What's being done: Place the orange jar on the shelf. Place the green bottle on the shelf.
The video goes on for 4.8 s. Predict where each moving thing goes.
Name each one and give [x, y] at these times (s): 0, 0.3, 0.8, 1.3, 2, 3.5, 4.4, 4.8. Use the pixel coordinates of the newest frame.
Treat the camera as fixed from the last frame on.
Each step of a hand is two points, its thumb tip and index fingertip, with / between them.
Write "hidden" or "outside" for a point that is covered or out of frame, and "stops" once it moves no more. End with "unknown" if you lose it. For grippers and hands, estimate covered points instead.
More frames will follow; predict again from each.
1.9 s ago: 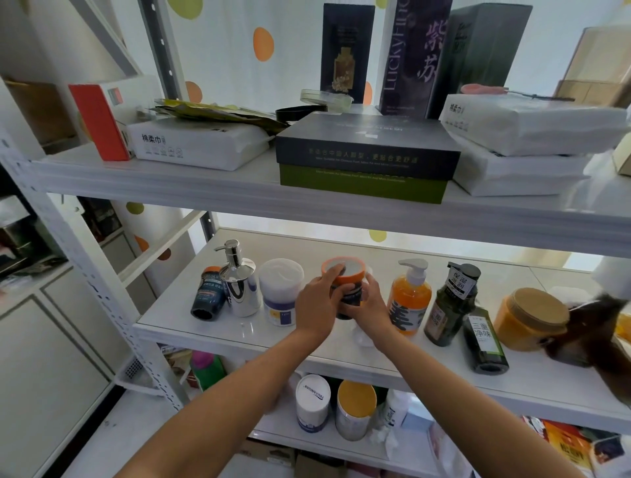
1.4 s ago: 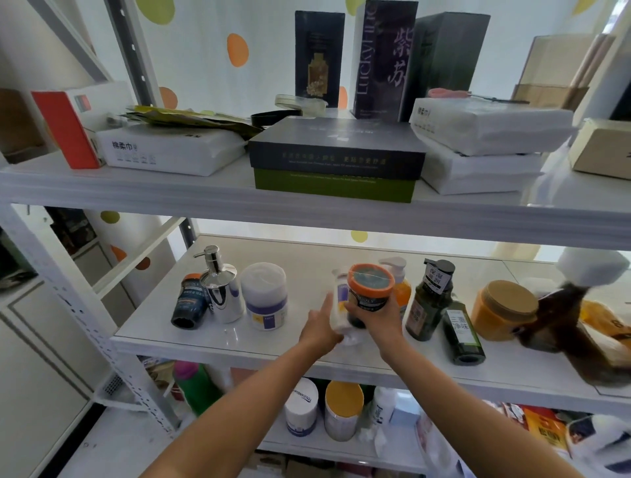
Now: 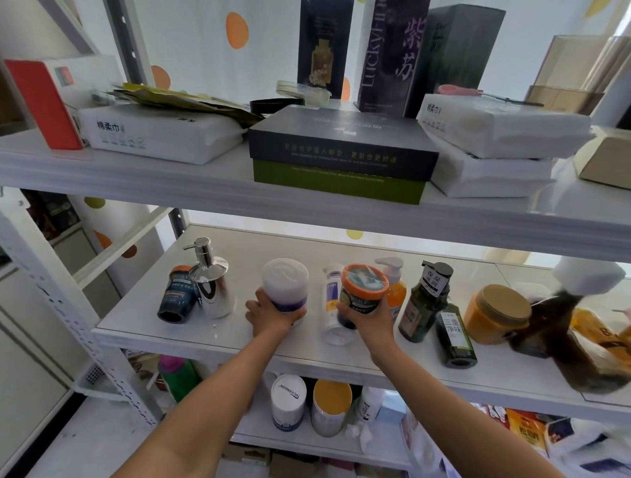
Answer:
dark jar with orange lid: [362, 294] [362, 293] [320, 264] [299, 272] [211, 278] [191, 294] hidden hidden
white tub with purple label: [285, 289] [300, 292] [294, 294] [294, 294] [294, 294] [294, 294] hidden hidden
chrome soap dispenser: [212, 284] [212, 284] [204, 279] [224, 278] [246, 278] [246, 278] hidden hidden
left hand: [306, 308]/[265, 293] [307, 322]/[278, 295] [225, 298]/[180, 280] [240, 289]/[218, 274] [187, 294]/[162, 276] [251, 358]/[223, 283] outside outside
right hand: [338, 304]/[365, 283] [337, 304]/[364, 284] [295, 273]/[327, 257] [275, 281]/[308, 267] [189, 296]/[217, 273] [242, 365]/[272, 307] outside outside

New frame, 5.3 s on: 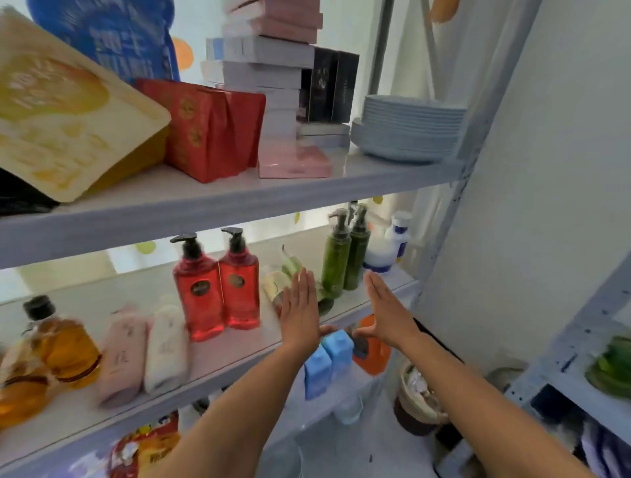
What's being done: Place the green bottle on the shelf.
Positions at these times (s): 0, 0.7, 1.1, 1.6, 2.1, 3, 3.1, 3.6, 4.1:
dark green pump bottle: [304, 279] [304, 279] [308, 280] [305, 282] [308, 276] [310, 273] [312, 273] [308, 270] [310, 268]
left hand: [338, 322]/[305, 270] [309, 271]/[290, 261] [303, 284]/[291, 271] [292, 289]/[286, 274] [300, 273]/[289, 261] [324, 254]/[314, 243] [328, 248]/[311, 241] [318, 247]/[312, 236] [324, 243]/[297, 232]
right hand: [349, 330]/[367, 267] [318, 293]/[331, 286] [313, 294]/[322, 300] [303, 300]/[315, 300] [321, 304]/[318, 303] [308, 319]/[318, 294] [302, 318]/[318, 294] [308, 306]/[314, 295] [309, 296]/[323, 284]

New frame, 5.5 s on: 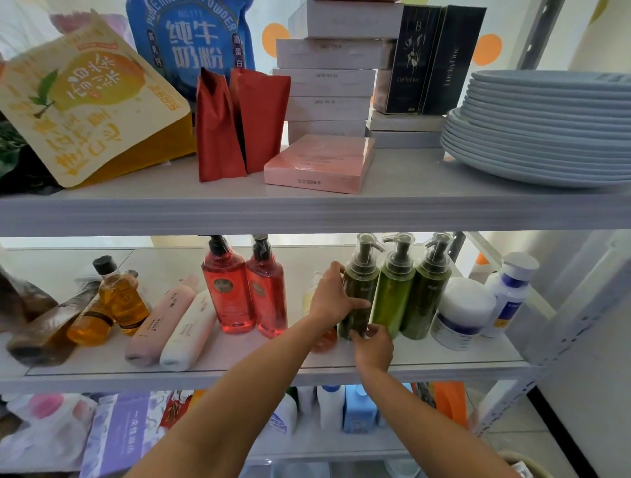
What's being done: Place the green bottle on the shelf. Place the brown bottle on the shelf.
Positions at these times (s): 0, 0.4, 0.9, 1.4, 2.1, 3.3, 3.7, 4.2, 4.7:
left hand: [370, 302]/[347, 275] [372, 296]/[343, 272] [361, 299]/[349, 273] [360, 298]/[351, 269] [379, 300]/[366, 298] [381, 324]/[369, 311] [378, 322]/[367, 309] [383, 326]/[373, 309] [385, 328]/[384, 327]
right hand: [353, 329]/[364, 328] [351, 329]/[360, 324] [352, 328]/[362, 323] [355, 330]/[365, 326] [466, 287]/[478, 277] [385, 251]/[394, 243] [401, 252]/[385, 244] [402, 243]/[386, 239] [419, 255]/[417, 220]

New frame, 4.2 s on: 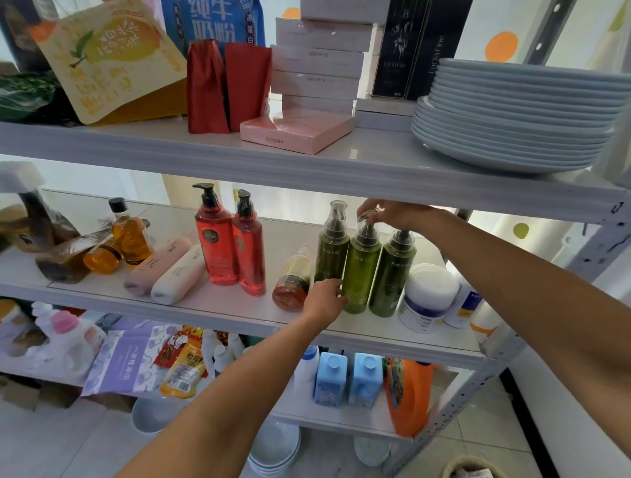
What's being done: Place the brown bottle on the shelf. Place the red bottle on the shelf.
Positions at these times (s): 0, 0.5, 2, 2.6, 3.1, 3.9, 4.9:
dark green pump bottle: [330, 256] [331, 257] [330, 259] [328, 270] stops
brown bottle with white pump: [294, 281] [294, 281] [294, 281] [294, 281] [293, 277] [286, 270] [284, 267]
left hand: [347, 295]/[343, 280] [348, 297]/[349, 297] [334, 287]/[330, 287] [292, 272]/[286, 267] [306, 275]/[284, 293] [286, 288]/[284, 289] [279, 291]/[279, 290]
right hand: [370, 218]/[358, 214] [383, 230]/[392, 200] [331, 226]/[328, 221] [289, 232]/[277, 218] [283, 240]/[280, 224] [295, 228]/[301, 220] [294, 227]/[295, 218]

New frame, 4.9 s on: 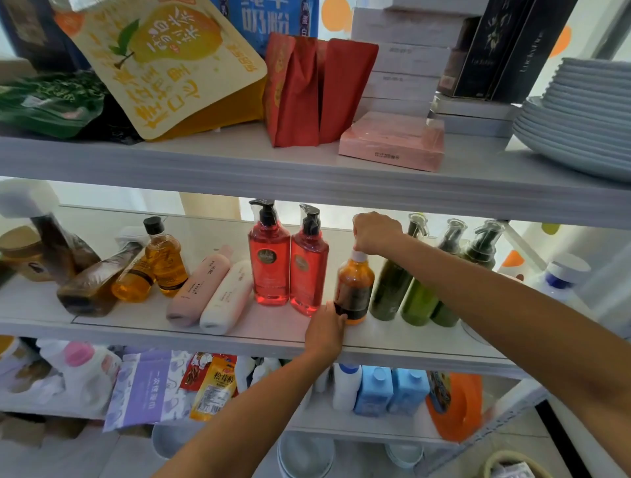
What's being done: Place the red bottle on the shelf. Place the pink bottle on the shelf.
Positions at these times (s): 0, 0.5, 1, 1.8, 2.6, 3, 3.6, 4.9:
pink pump bottle: [199, 288] [199, 288] [199, 288] [199, 288] [199, 288] [199, 288] [202, 285] [205, 271]
left hand: [342, 312]/[339, 309] [297, 296]/[293, 301] [297, 296]/[296, 298] [275, 270]/[254, 248] [269, 274]/[248, 254] [216, 300]/[190, 294] [183, 288]/[172, 297] [195, 291]/[191, 287]
right hand: [360, 243]/[358, 232] [310, 245]/[326, 210] [299, 244]/[310, 230] [259, 227]/[266, 219] [254, 237]/[262, 224] [223, 218]/[223, 192] [208, 245]/[206, 232] [186, 253]/[224, 208]

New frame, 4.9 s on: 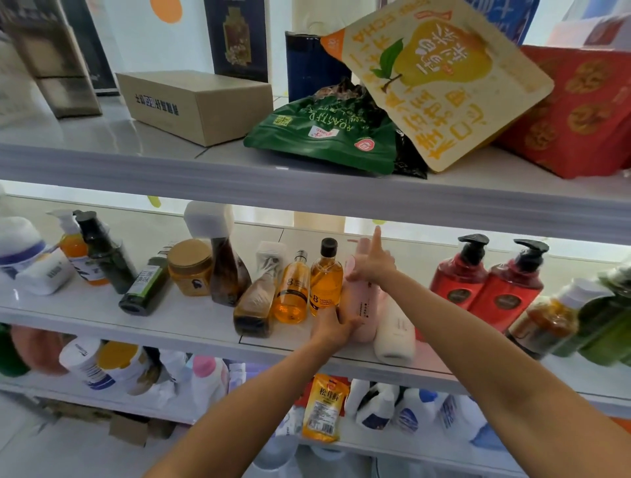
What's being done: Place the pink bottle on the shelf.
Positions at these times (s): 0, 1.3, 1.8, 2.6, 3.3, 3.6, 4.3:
white pump bottle: [395, 328] [395, 328] [395, 328] [395, 324] [395, 300] [395, 296] [396, 303]
left hand: [361, 317]/[347, 311] [353, 317]/[337, 318] [342, 320]/[339, 324] [396, 342]/[379, 347] [394, 340]/[379, 347] [390, 334]/[382, 346] [387, 336]/[378, 349]
right hand: [345, 275]/[379, 228] [348, 288]/[364, 239] [361, 297]/[365, 263] [371, 293]/[395, 268] [381, 270]/[409, 229] [387, 267]/[412, 227] [397, 277]/[399, 247]

